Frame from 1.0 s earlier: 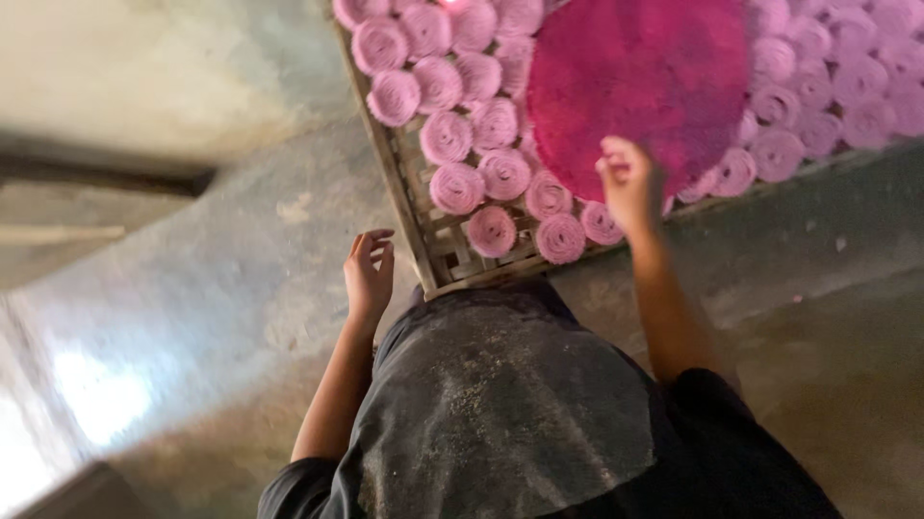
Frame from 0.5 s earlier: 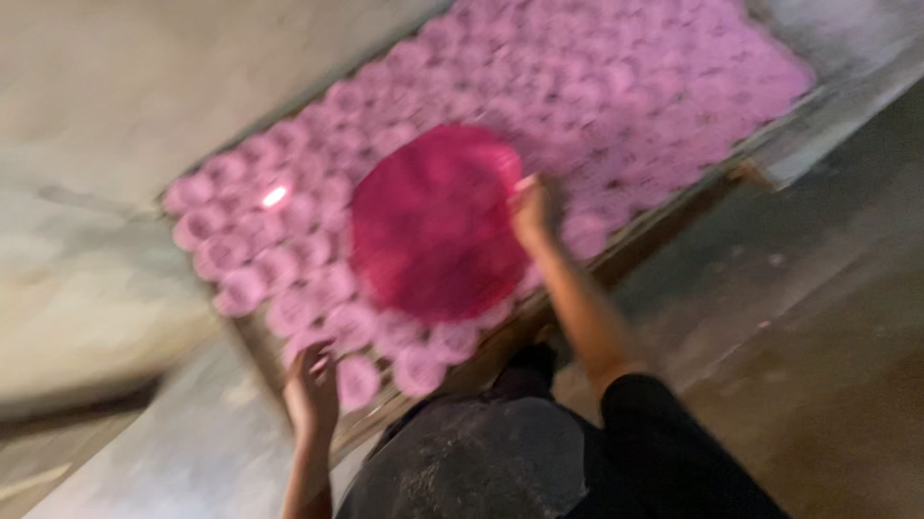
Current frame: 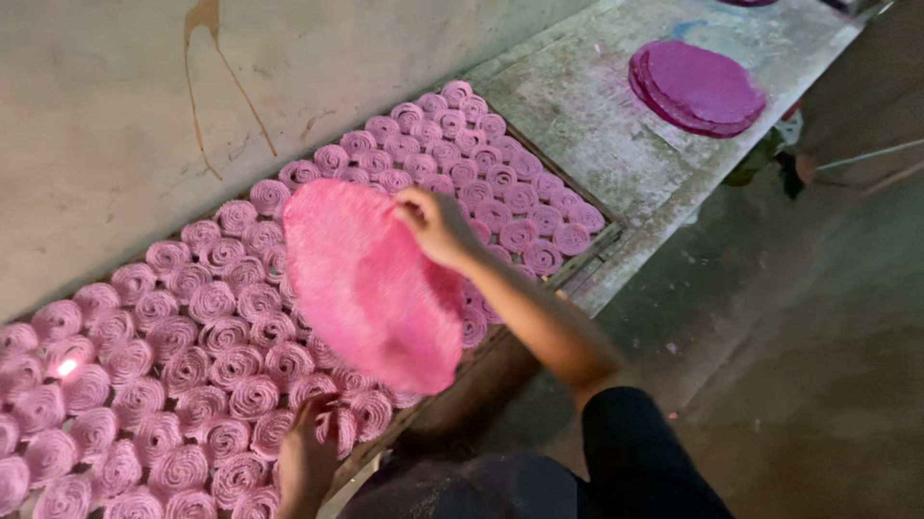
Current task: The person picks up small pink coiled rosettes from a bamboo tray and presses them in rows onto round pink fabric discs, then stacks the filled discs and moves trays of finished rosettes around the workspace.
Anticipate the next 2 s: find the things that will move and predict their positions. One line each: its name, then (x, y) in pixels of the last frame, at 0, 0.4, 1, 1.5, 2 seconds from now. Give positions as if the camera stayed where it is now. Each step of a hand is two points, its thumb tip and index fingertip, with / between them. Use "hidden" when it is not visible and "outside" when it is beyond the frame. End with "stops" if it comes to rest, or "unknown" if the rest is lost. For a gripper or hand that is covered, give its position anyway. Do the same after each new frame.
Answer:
round pink fabric disc: (372, 284) (580, 82) (673, 101) hidden hidden
bamboo tray of pink rosettes: (267, 339) (267, 339) (267, 339) (352, 299) (289, 296)
left hand: (335, 414)/(334, 397) (369, 345)/(363, 333) (313, 510)/(310, 512) (296, 475)/(294, 474) (253, 431)/(245, 422)
right hand: (398, 213)/(395, 212) (671, 54)/(665, 57) (684, 145)/(685, 150) (571, 216)/(557, 213) (373, 312)/(355, 330)

